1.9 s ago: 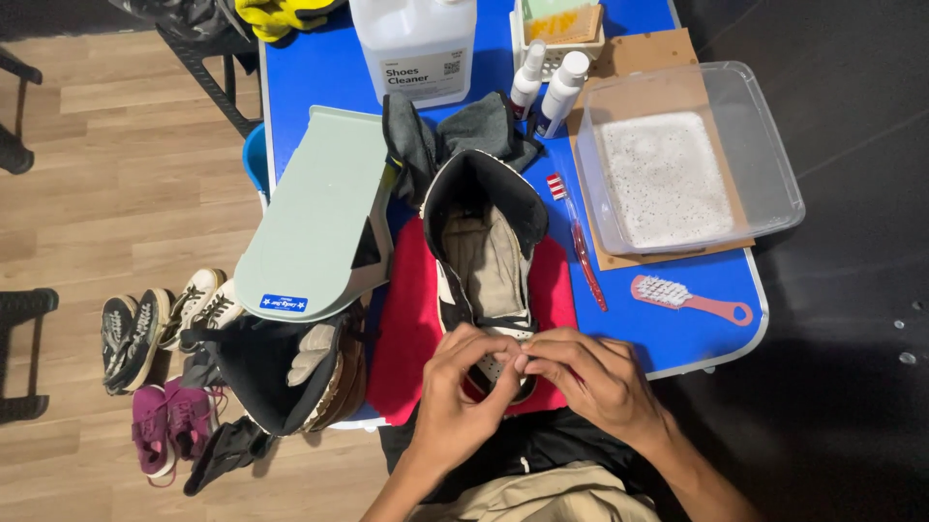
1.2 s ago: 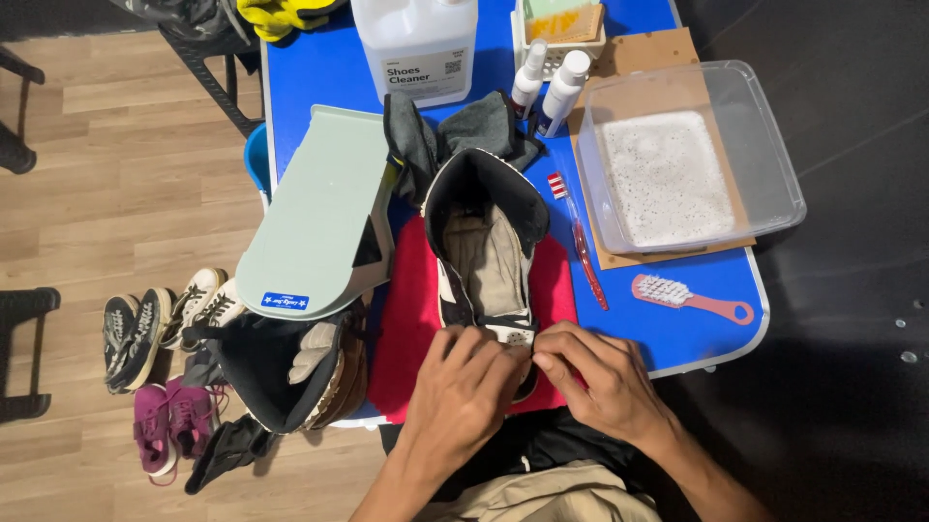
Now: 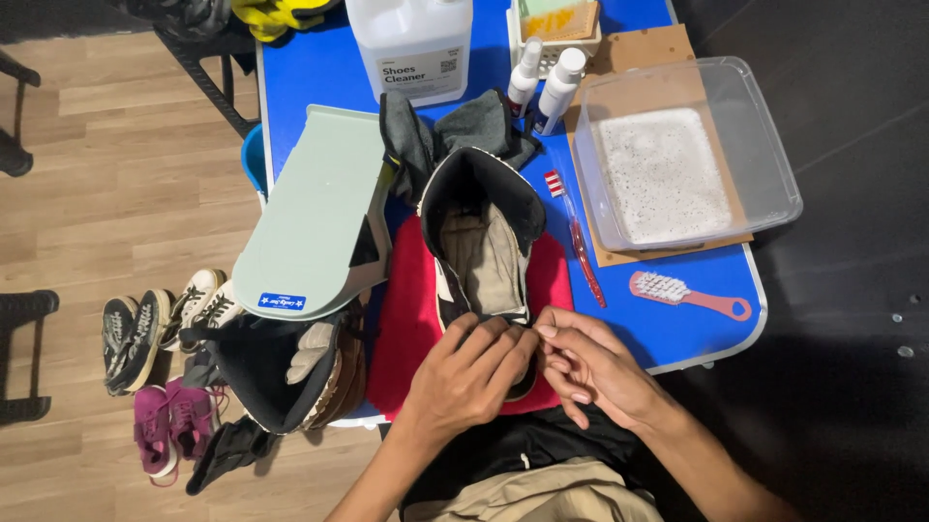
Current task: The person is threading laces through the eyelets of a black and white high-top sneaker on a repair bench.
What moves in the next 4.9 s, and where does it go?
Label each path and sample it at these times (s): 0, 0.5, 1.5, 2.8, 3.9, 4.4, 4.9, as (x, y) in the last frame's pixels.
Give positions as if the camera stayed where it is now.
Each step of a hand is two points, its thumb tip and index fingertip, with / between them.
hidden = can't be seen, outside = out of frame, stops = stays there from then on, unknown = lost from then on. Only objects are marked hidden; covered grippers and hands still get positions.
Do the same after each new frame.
left hand: (524, 350)/(532, 332) (503, 313)/(506, 302) (518, 313)/(521, 304) (518, 316)/(525, 305) (529, 312)/(530, 309) (524, 309)/(526, 302) (520, 308)/(521, 301)
right hand: (540, 330)/(546, 351) (579, 298)/(564, 304) (546, 314)/(540, 307) (545, 314)/(542, 305) (547, 316)/(542, 304) (548, 312)/(540, 300) (542, 306)/(535, 297)

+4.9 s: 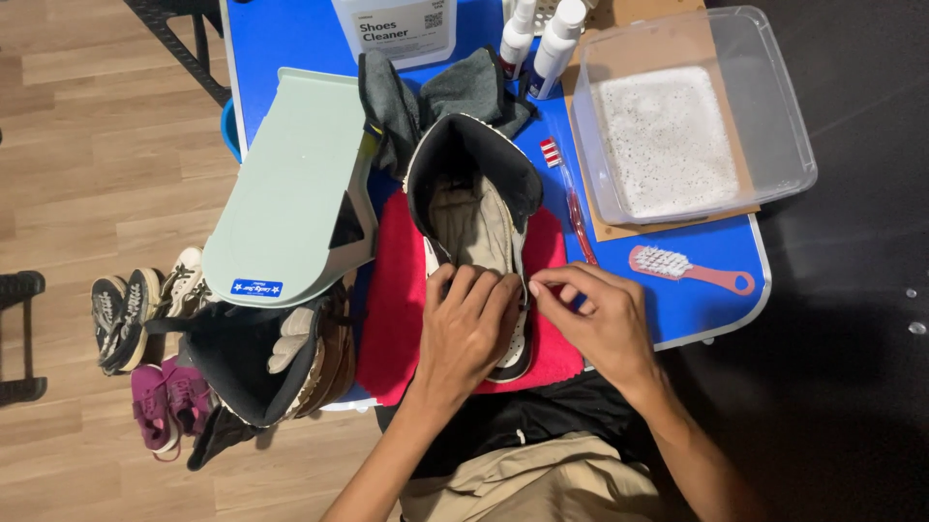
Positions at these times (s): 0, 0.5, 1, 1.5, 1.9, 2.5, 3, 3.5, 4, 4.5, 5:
black shoelace: (527, 301) (524, 302) (528, 290) (527, 284) (526, 284) (523, 289) (526, 283) (552, 271) (531, 281) (526, 288) (640, 277)
left hand: (515, 289)/(516, 282) (515, 293)/(514, 281) (527, 286)/(518, 279) (527, 287)/(521, 284) (526, 285)/(521, 291) (521, 283)/(520, 290) (522, 285)/(517, 291) (518, 286)/(512, 292) (520, 284)/(513, 290) (468, 296)/(442, 292) (452, 296)/(435, 290)
right hand: (538, 286)/(530, 277) (538, 283)/(533, 284) (540, 283)/(533, 287) (542, 278)/(537, 283) (542, 279)/(535, 280) (535, 286)/(527, 286) (534, 282)/(532, 282) (598, 261)/(587, 239) (538, 282)/(535, 270) (529, 284)/(532, 279) (796, 275)/(793, 281)

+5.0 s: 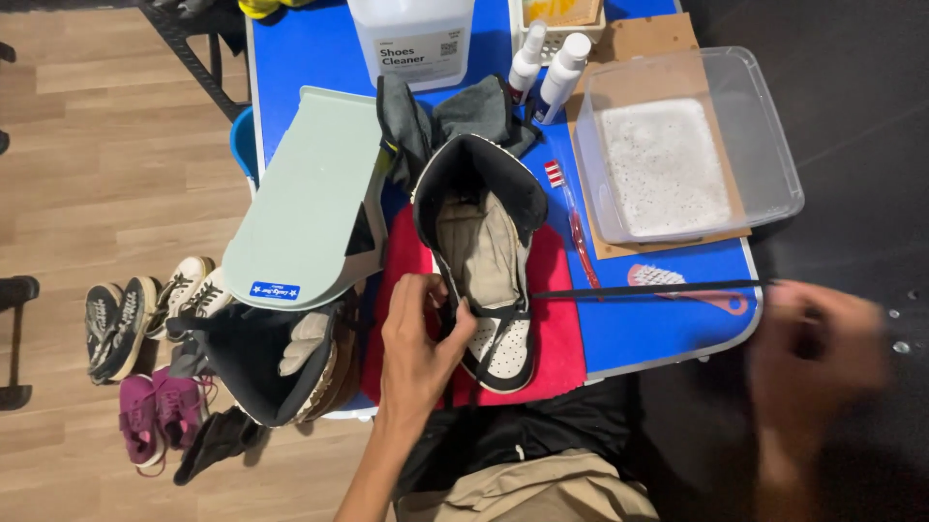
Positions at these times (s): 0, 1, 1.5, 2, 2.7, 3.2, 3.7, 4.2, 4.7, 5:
black shoelace: (639, 290) (653, 294) (656, 308) (663, 288) (668, 298) stops
left hand: (461, 302)/(445, 296) (461, 304)/(441, 298) (464, 302)/(443, 296) (459, 304)/(443, 299) (466, 301)/(445, 296) (471, 308)/(448, 290) (481, 320)/(472, 307) (468, 319)/(469, 316) (467, 315)/(459, 315) (474, 318)/(459, 316)
right hand: (785, 289)/(782, 295) (753, 291)/(773, 299) (534, 293)/(529, 278) (750, 274)/(738, 268) (536, 301)/(533, 296) (560, 285)/(555, 274) (543, 290)/(544, 289) (531, 295)/(533, 291) (534, 299)/(528, 288) (533, 304)/(529, 291)

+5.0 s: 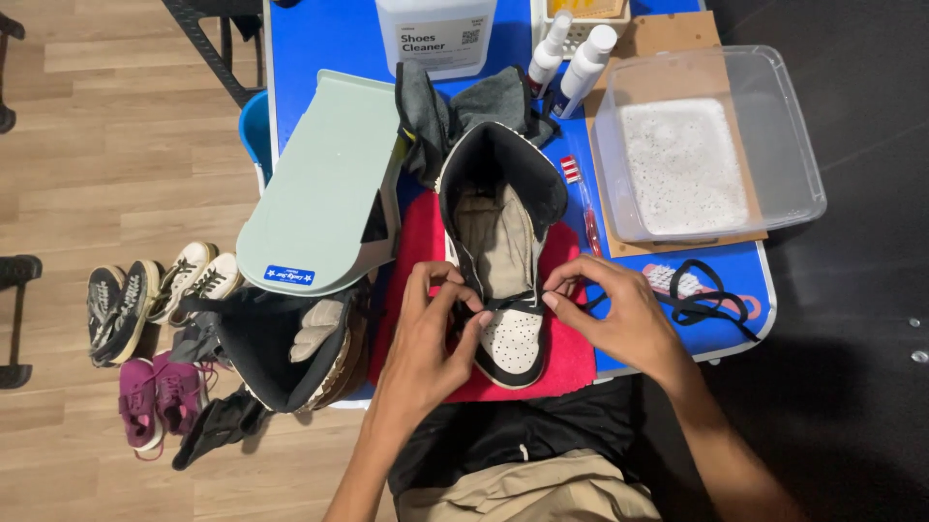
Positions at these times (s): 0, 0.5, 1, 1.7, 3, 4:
black shoelace: (682, 300) (692, 301) (695, 300) (697, 298) (708, 298) (692, 300)
left hand: (489, 314)/(473, 311) (515, 304)/(510, 291) (528, 297)/(527, 292) (525, 305)/(532, 300) (519, 306)/(519, 295) (525, 303)/(521, 296)

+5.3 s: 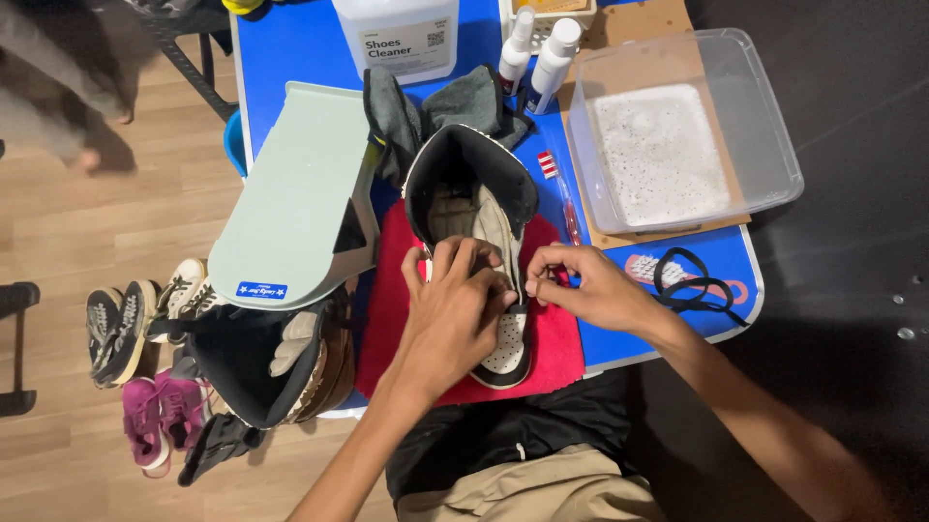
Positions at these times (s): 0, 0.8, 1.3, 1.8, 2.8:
black shoelace: (674, 290) (674, 295) (610, 293) (636, 298) (667, 333)
left hand: (508, 301)/(499, 303) (479, 322)/(469, 315) (481, 323)/(469, 316) (479, 320)/(472, 314) (712, 449)/(747, 401)
right hand: (528, 293)/(533, 299) (545, 284)/(545, 289) (569, 305)/(573, 296) (669, 307)/(669, 312) (775, 388)/(730, 369)

